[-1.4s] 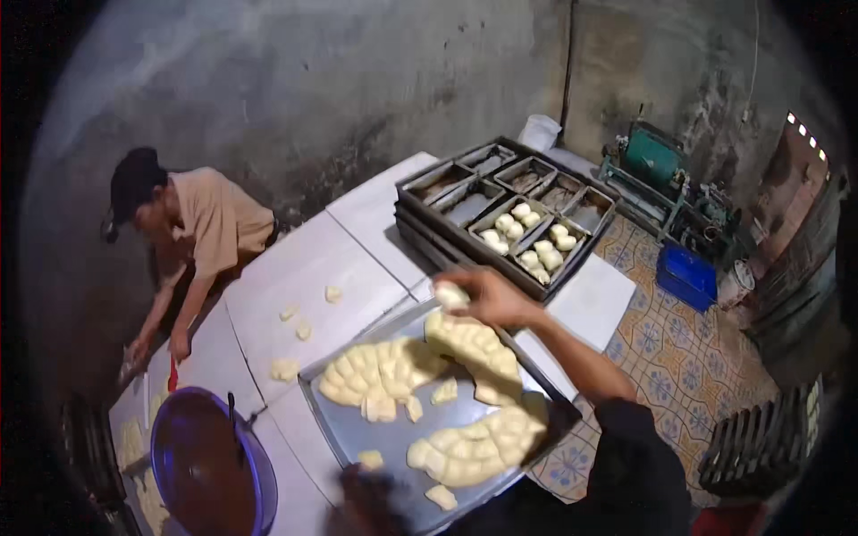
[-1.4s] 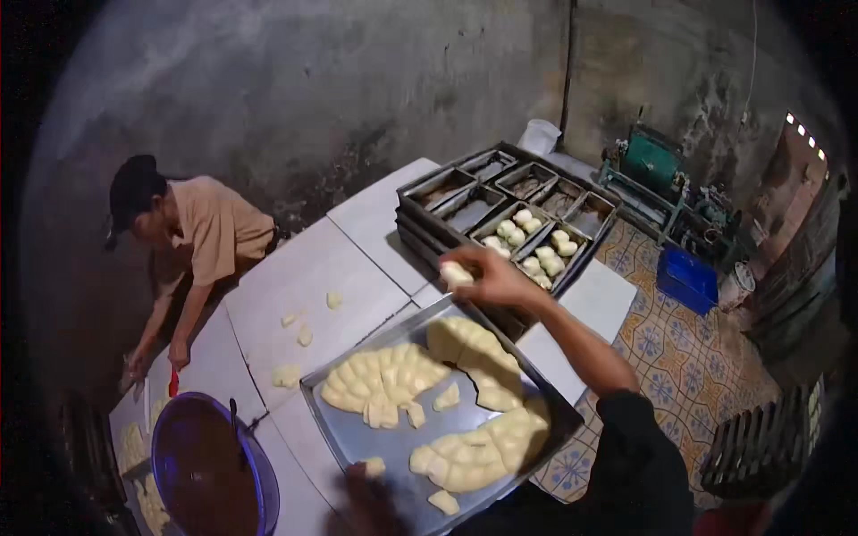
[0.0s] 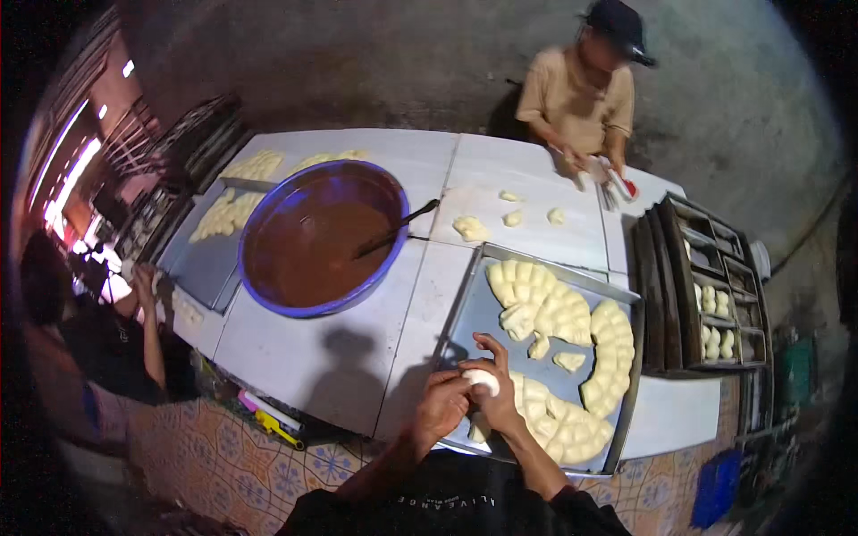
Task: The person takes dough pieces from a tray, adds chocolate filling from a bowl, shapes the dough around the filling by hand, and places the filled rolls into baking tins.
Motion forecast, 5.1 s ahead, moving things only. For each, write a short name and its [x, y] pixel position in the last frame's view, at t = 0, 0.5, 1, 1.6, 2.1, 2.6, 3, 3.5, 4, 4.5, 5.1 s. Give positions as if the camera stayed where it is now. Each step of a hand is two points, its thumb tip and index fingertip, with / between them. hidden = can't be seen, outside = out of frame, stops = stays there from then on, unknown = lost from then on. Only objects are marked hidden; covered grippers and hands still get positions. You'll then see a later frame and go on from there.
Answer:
dough piece: [480, 382] [352, 253] [430, 326] [477, 379] [461, 395] [463, 368] stops
dough piece: [479, 429] [479, 429] [479, 429] [479, 429] [479, 429] [473, 408] [468, 387] [473, 346] [371, 262] [452, 354] [467, 400]
left hand: [460, 384]/[474, 373] [350, 249]/[354, 252] [387, 281]/[422, 299] [467, 382]/[471, 376] [455, 398]/[456, 382] [414, 384]/[418, 378] [459, 389]/[463, 377] [362, 330]/[455, 323] [361, 239]/[372, 276] [449, 358]/[451, 347] [463, 394]/[446, 357]
right hand: [468, 378]/[464, 364] [488, 354]/[484, 320] [472, 346]/[463, 335] [483, 378]/[485, 363] [461, 387]/[454, 369] [475, 428]/[466, 410] [464, 388]/[465, 369] [470, 406]/[472, 339] [465, 371]/[478, 333] [463, 383]/[460, 360] [463, 390]/[463, 370]

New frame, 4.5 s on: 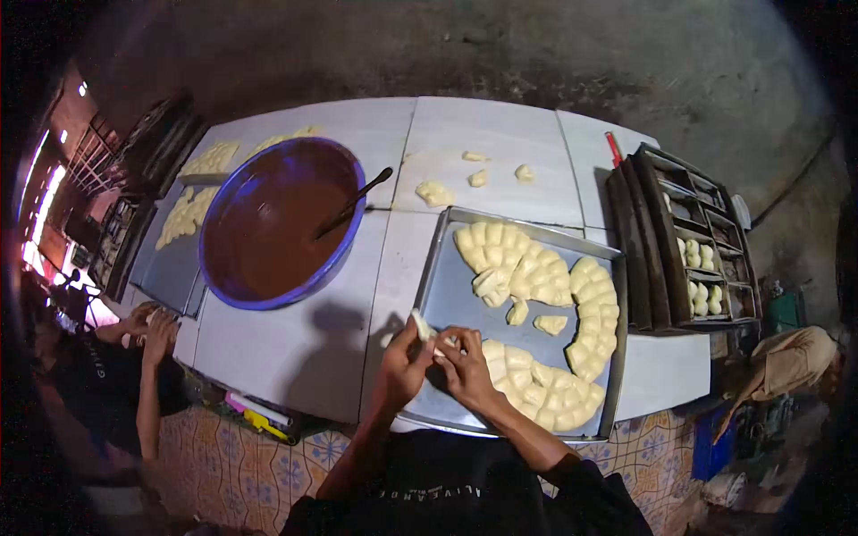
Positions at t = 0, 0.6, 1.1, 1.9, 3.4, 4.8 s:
dough piece: [426, 331] [448, 377] [442, 328] stops
dough piece: [517, 312] [517, 312] [517, 312] [457, 355] [431, 333] [477, 327]
left hand: [423, 337]/[425, 323] [444, 372]/[420, 334] [419, 347]/[424, 343] [452, 357]/[453, 346] [422, 331]/[432, 325] [432, 354]/[436, 344]
right hand: [442, 360]/[436, 336] [443, 367]/[441, 345] [452, 336]/[442, 321] [461, 352]/[458, 337] [445, 347]/[442, 329] [540, 331]/[542, 322]

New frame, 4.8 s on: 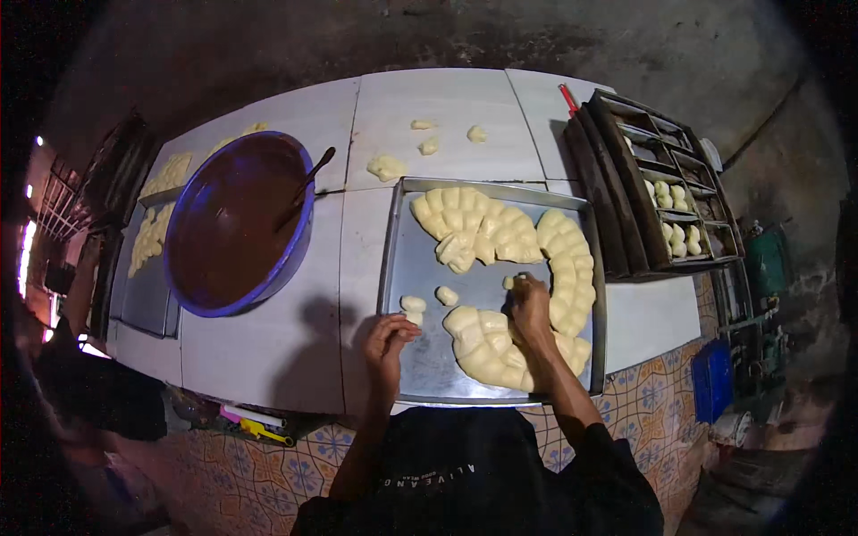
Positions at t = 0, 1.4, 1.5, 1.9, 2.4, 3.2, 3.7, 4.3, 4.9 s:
dough piece: [446, 295] [446, 295] [446, 295] [446, 295] [446, 295] [577, 183] [632, 133] hidden hidden
dough piece: [515, 281] [281, 243] [342, 290] [391, 318] [429, 346] hidden hidden hidden hidden
left hand: [402, 330]/[405, 319] [296, 242]/[294, 254] [310, 269]/[339, 272] [394, 323]/[399, 306] [425, 337]/[420, 332] [412, 323]/[416, 298] [406, 324]/[404, 303] [482, 276]/[452, 223] [442, 280]/[419, 243]
right hand: [511, 291]/[512, 282] [415, 312]/[415, 277] [412, 304]/[398, 292] [418, 335]/[410, 316] [431, 335]/[425, 324] [435, 299]/[430, 280] [630, 144]/[627, 128] [516, 229]/[507, 202] [649, 156]/[648, 151]

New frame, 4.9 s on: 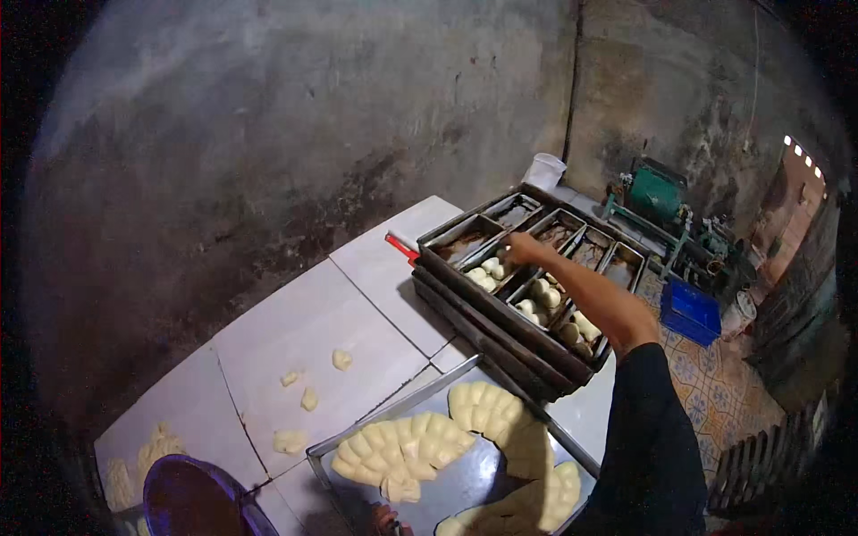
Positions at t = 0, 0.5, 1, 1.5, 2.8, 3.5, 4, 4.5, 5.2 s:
dough piece: hidden hidden hidden [399, 529] outside outside outside outside outside
left hand: [409, 512]/[365, 496] outside outside outside/[426, 532] outside outside outside outside outside
right hand: [511, 249]/[506, 243] [491, 330]/[476, 319] [434, 534]/[427, 528] outside outside outside outside/[381, 511] outside outside

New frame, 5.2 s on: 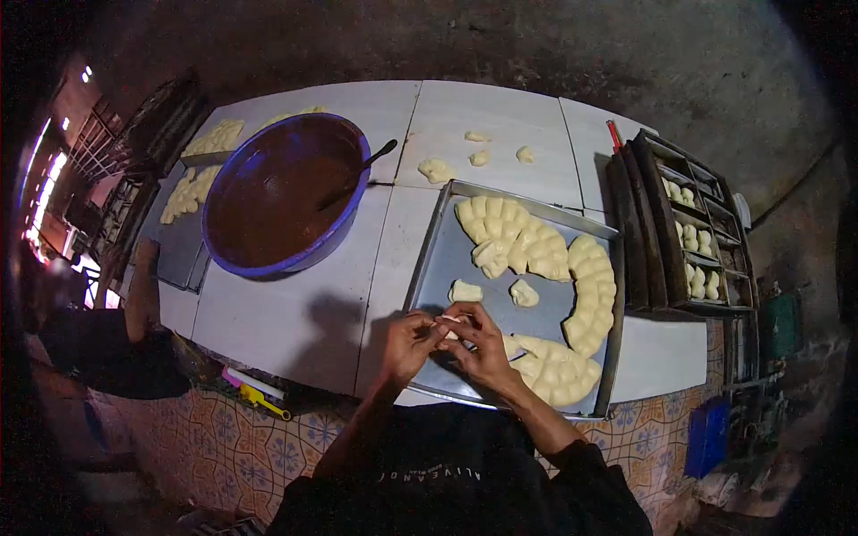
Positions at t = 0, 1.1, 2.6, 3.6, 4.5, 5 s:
dough piece: [450, 328] hidden hidden hidden [444, 325] [621, 259]
dough piece: [465, 291] [433, 309] [424, 287] [453, 334] [449, 312] [621, 254]
left hand: [447, 330]/[444, 324] [407, 323]/[409, 307] [415, 282]/[386, 249] [450, 332]/[455, 330] [368, 331]/[364, 323] [423, 311]/[427, 303]
right hand: [451, 338]/[447, 319] [435, 323]/[431, 303] [448, 288]/[436, 290] [460, 333]/[455, 324] [445, 322]/[450, 298] [597, 277]/[601, 241]

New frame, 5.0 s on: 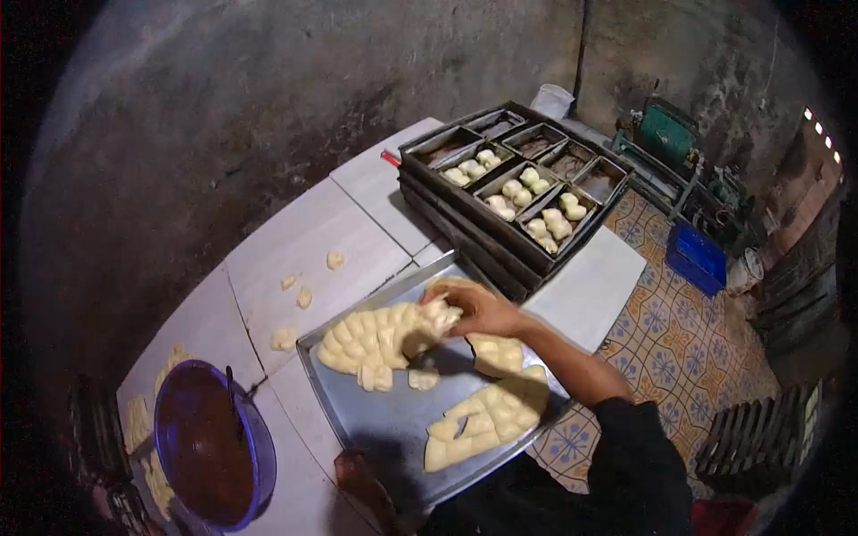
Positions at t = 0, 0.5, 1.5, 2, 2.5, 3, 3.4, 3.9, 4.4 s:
dough piece: [440, 316] [429, 152] [409, 176] stops
dough piece: [437, 310] [429, 150] [404, 172] stops
dough piece: [422, 379] [418, 381] [367, 433] [360, 451] [256, 463] [347, 450] [386, 458] [393, 459] [405, 471]
left hand: [363, 459]/[361, 451] [446, 397]/[447, 382] [370, 445]/[345, 430] [308, 503]/[340, 450] [221, 435]/[239, 441] [318, 464]/[321, 447] [379, 467]/[335, 448] [398, 471]/[384, 454] [393, 466]/[389, 461]
right hand: [441, 340]/[417, 310] [441, 151]/[439, 129] [367, 436]/[358, 422] [368, 483]/[335, 431] [368, 452]/[348, 416] [358, 434]/[351, 442] [387, 458]/[371, 437] [394, 451]/[387, 447] [396, 466]/[386, 453]

